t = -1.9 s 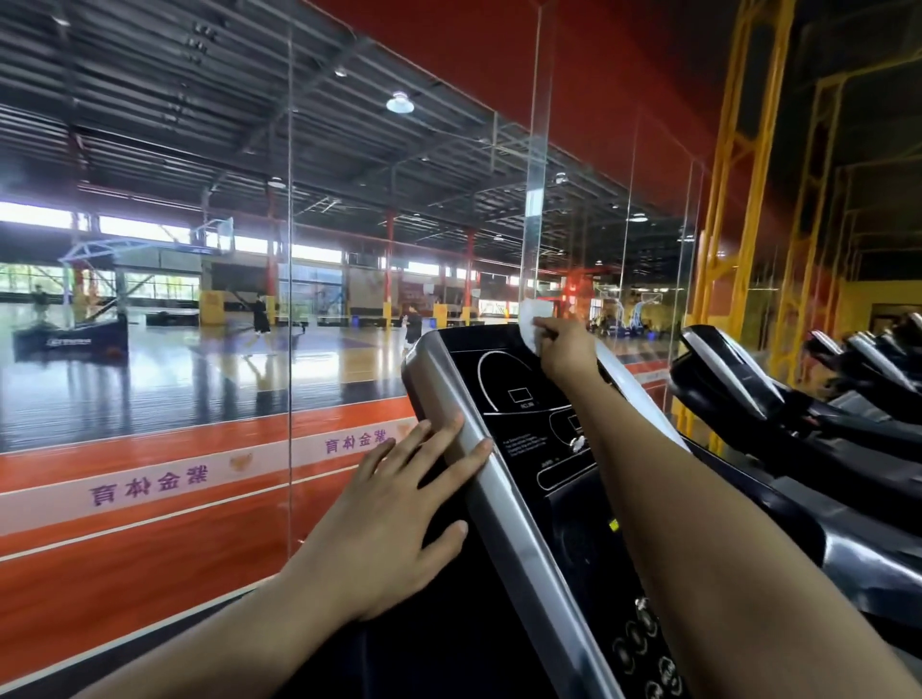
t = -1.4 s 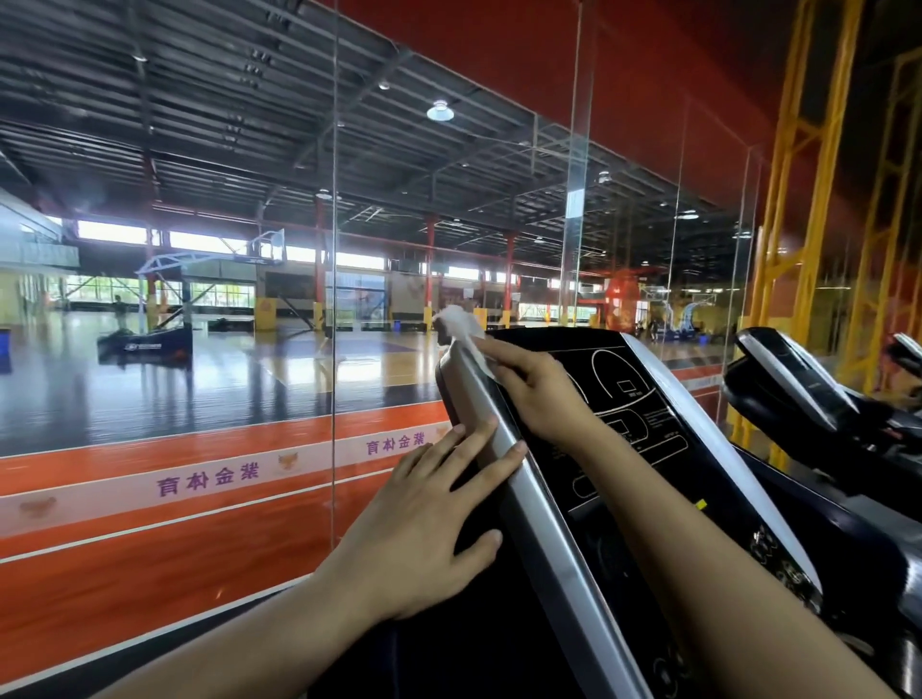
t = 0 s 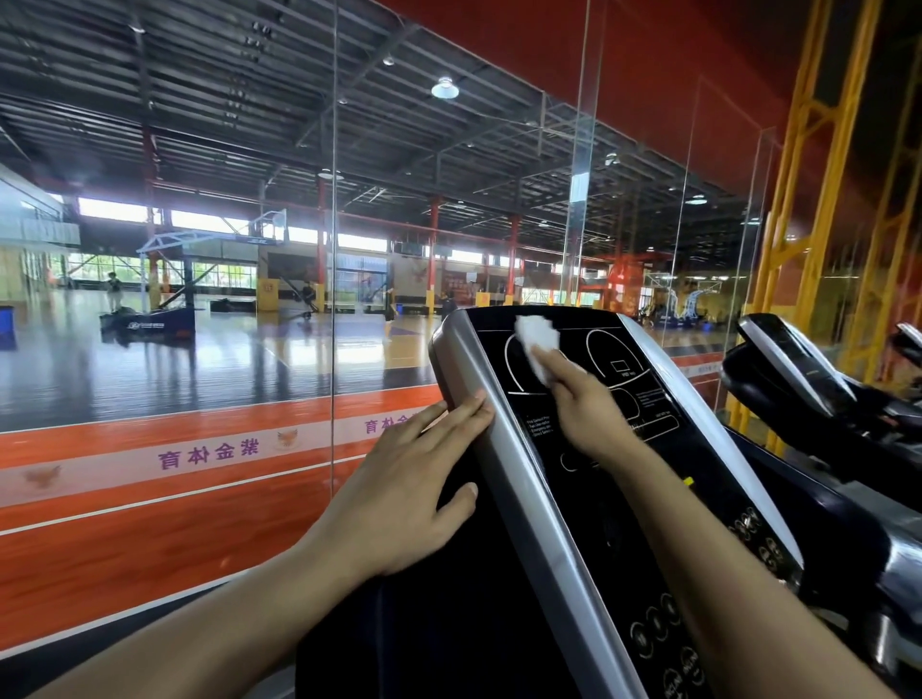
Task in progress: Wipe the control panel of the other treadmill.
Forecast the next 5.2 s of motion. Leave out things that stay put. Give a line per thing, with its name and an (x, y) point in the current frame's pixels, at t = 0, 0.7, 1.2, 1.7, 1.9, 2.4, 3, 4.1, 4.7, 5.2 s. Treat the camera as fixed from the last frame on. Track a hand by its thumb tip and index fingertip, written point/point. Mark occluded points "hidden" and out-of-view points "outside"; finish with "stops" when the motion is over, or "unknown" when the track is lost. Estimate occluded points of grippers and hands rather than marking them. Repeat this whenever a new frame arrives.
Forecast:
white cleaning wipe: (536, 340) (579, 407) (505, 438) (418, 315) (455, 370) (508, 444) (554, 542) (643, 491) (685, 454) (630, 480)
left hand: (478, 480)/(493, 397) (474, 491)/(491, 405) (437, 462)/(451, 411) (429, 469)/(433, 473) (432, 473)/(440, 463) (445, 488)/(478, 441) (451, 481)/(474, 432) (517, 573)/(554, 498) stops
right hand: (553, 381)/(531, 348) (611, 468)/(576, 422) (532, 507)/(495, 469) (432, 336)/(434, 291) (482, 411)/(477, 364) (521, 498)/(526, 424) (599, 582)/(569, 519) (668, 536)/(638, 494) (689, 478)/(682, 462) (661, 537)/(627, 497)

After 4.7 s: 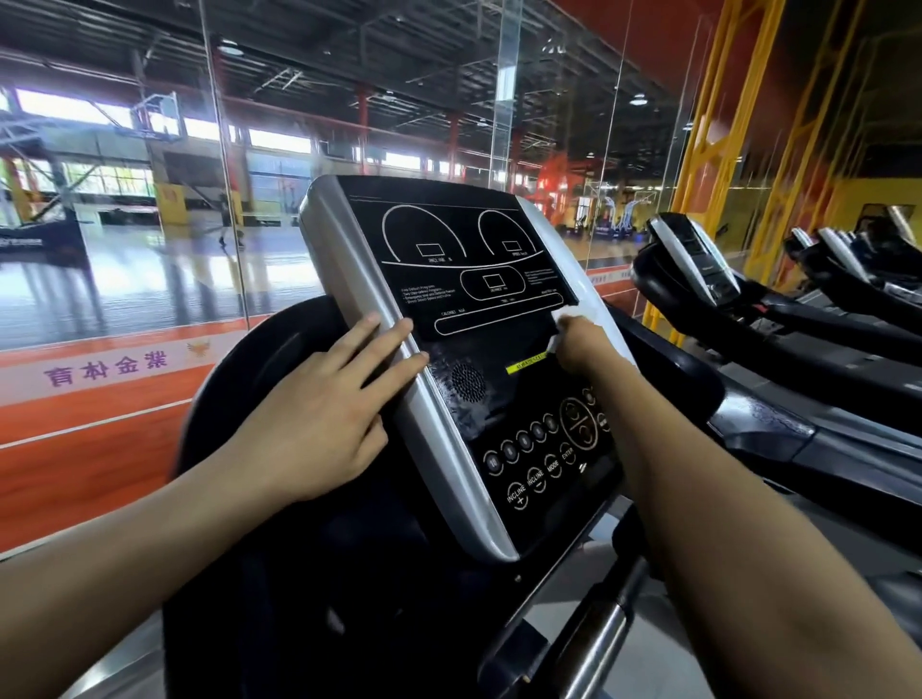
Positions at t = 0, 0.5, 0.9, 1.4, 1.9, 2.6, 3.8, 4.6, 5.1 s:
white cleaning wipe: (563, 323) (499, 339) (498, 421) (519, 422) (533, 458) (469, 522) (322, 176) (398, 401) (417, 320)
left hand: (381, 422)/(418, 354) (380, 417)/(416, 351) (376, 416)/(416, 352) (372, 418)/(415, 352) (398, 488)/(447, 416) (394, 479)/(442, 408) (269, 377)/(310, 384) (275, 387)/(304, 392) (269, 388)/(288, 369)
right hand: (563, 343)/(562, 331) (522, 384)/(498, 356) (519, 487)/(493, 435) (540, 484)/(513, 431) (561, 544)/(532, 469) (479, 589)/(458, 518) (323, 225)/(323, 188) (420, 443)/(416, 353) (403, 352)/(401, 360)

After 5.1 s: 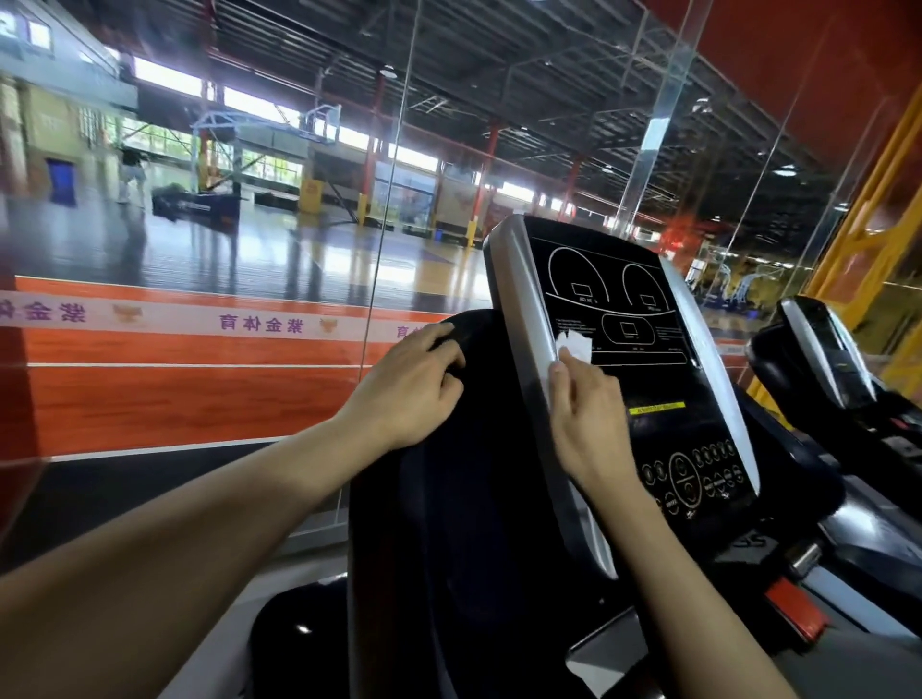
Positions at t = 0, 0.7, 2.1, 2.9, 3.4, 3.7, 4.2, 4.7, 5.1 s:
white cleaning wipe: (573, 347) (468, 299) (484, 363) (471, 438) (507, 570) (529, 559) (493, 418) (454, 454) (457, 372)
left hand: (450, 372)/(460, 361) (393, 397)/(398, 356) (389, 392)/(393, 359) (392, 395)/(395, 361) (431, 464)/(463, 442) (430, 466)/(460, 456) (410, 455)/(409, 393) (394, 449)/(392, 394) (392, 451)/(390, 402)
right hand: (558, 371)/(548, 376) (473, 348)/(462, 309) (466, 383)/(481, 363) (458, 491)/(461, 438) (506, 622)/(497, 612) (518, 623)/(510, 630) (468, 447)/(472, 420) (420, 471)/(415, 438) (440, 376)/(434, 360)

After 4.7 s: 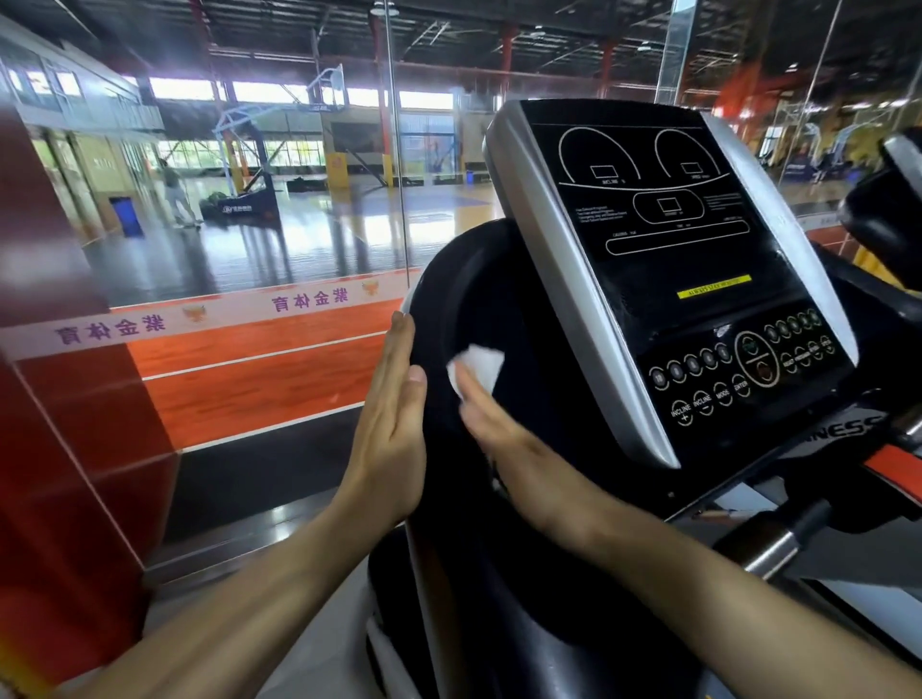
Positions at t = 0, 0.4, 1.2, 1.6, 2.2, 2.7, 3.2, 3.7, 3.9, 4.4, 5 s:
white cleaning wipe: (478, 369) (467, 286) (538, 505) (600, 501) (613, 541) (821, 501) (813, 502) (794, 498) (734, 577) (743, 582) (707, 567)
left hand: (414, 372)/(406, 322) (412, 375)/(406, 330) (470, 401)/(509, 395) (465, 401)/(505, 419) (551, 494)/(562, 487) outside outside/(739, 655) outside/(719, 660) outside/(712, 663) outside/(715, 662) (735, 683)/(711, 661)
right hand: (443, 389)/(440, 361) (447, 291)/(444, 280) (537, 533)/(527, 519) (601, 516)/(591, 528) (664, 562)/(614, 507) (860, 537)/(816, 518) (846, 543)/(811, 502) (833, 540)/(793, 509) (733, 600)/(693, 598) (746, 610)/(708, 582) (705, 648)/(705, 586)

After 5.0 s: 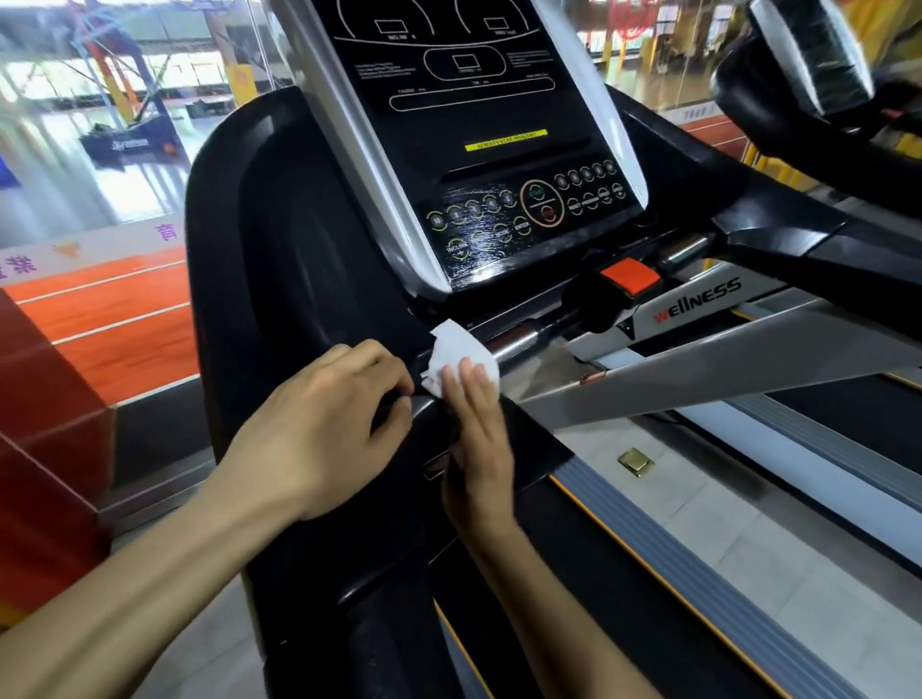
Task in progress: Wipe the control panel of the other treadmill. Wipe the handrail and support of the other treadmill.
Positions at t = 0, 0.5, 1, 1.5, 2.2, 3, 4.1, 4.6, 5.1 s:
white cleaning wipe: (460, 357) (441, 337) (373, 409) (349, 485) (328, 350) (160, 227) (191, 135) (293, 84) (192, 204)
left hand: (409, 398)/(412, 397) (280, 323)/(306, 324) (245, 343)/(281, 323) (241, 343)/(274, 314) (196, 332)/(194, 262) (102, 252)/(106, 194) (188, 152)/(199, 113) (295, 100)/(315, 112) (200, 273)/(179, 204)
right hand: (459, 415)/(455, 370) (482, 353)/(442, 326) (424, 469)/(361, 423) (400, 519)/(340, 510) (346, 395)/(313, 367) (175, 297)/(134, 249) (77, 201)/(229, 238) (151, 205)/(233, 253) (139, 219)/(149, 194)

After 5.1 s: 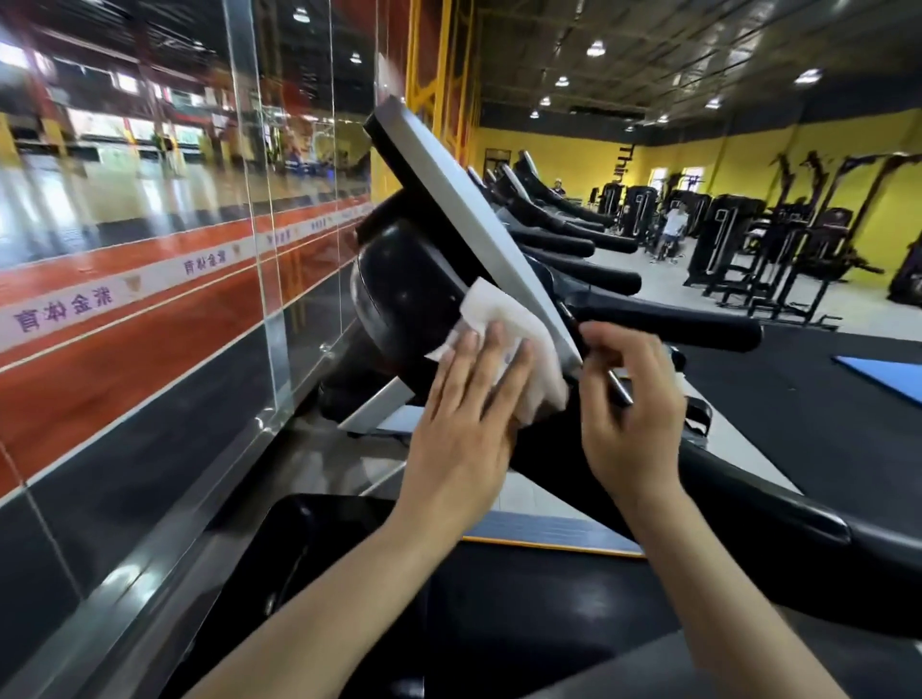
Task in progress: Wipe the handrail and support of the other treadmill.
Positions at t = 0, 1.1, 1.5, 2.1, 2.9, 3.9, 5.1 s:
white cleaning wipe: (504, 343) (563, 386) (534, 399) (740, 485) (724, 447) outside (884, 548)
left hand: (504, 414)/(513, 345) (433, 322)/(443, 276) (433, 321)/(446, 274) (597, 435)/(604, 394) (601, 430)/(602, 391) (694, 509)/(700, 460) (809, 557)/(820, 509)
right hand: (601, 358)/(587, 335) (531, 385)/(566, 341) (498, 425)/(515, 377) (707, 498)/(736, 458) (730, 528)/(722, 456) outside/(914, 543) (920, 611)/(884, 560)

